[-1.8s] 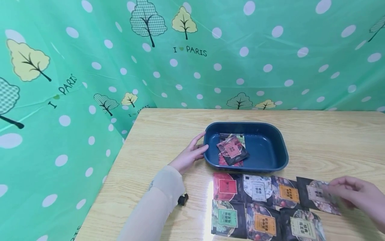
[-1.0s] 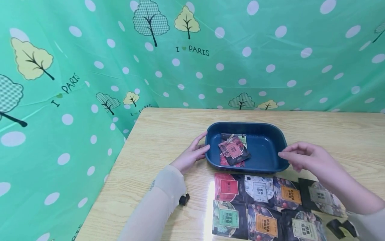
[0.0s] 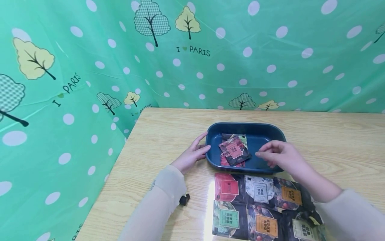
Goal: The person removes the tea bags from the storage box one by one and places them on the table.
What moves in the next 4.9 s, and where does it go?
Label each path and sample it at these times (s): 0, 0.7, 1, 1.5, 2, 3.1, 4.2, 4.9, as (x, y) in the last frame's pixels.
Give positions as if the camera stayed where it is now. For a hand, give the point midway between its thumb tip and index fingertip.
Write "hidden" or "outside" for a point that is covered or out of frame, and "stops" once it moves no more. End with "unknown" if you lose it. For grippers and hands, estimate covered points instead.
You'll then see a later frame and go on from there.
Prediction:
right hand: (257, 153) (250, 153) (248, 153) (246, 155) (246, 157) (246, 155) (245, 152) (249, 148)

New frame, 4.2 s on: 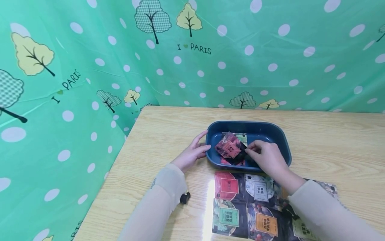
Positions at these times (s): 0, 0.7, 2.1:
dark red tea bag: (231, 148) (236, 142) (274, 142)
right hand: (246, 151) (250, 147) (290, 155)

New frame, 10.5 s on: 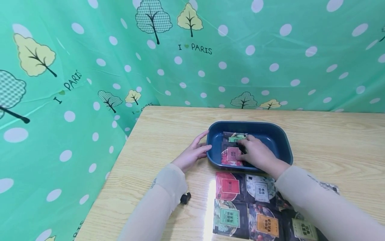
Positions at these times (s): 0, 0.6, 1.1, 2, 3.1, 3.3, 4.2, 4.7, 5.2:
red and black tea bag: (232, 154) (232, 154) (232, 154) (232, 154) (232, 153) (232, 150) (218, 159) (208, 174) (204, 181)
right hand: (236, 150) (236, 149) (236, 147) (235, 148) (236, 144) (236, 141) (224, 148) (213, 164) (207, 173)

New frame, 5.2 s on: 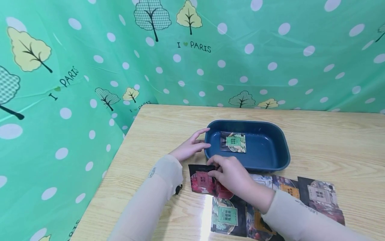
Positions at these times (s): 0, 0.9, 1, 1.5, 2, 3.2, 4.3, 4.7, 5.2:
right hand: (205, 171) (207, 174) (207, 176) (206, 179) (209, 180) (220, 149) (232, 144) stops

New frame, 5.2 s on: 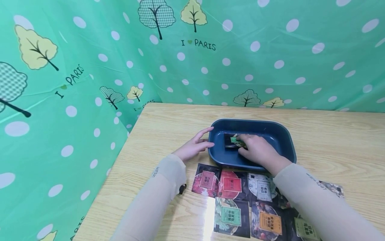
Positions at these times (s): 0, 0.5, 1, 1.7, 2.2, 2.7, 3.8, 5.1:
green and black tea bag: (235, 141) (235, 140) (234, 141) (234, 137) (235, 133) (230, 138) (210, 190) (202, 206)
right hand: (237, 144) (240, 144) (239, 146) (237, 144) (237, 140) (233, 148) (210, 205) (200, 225)

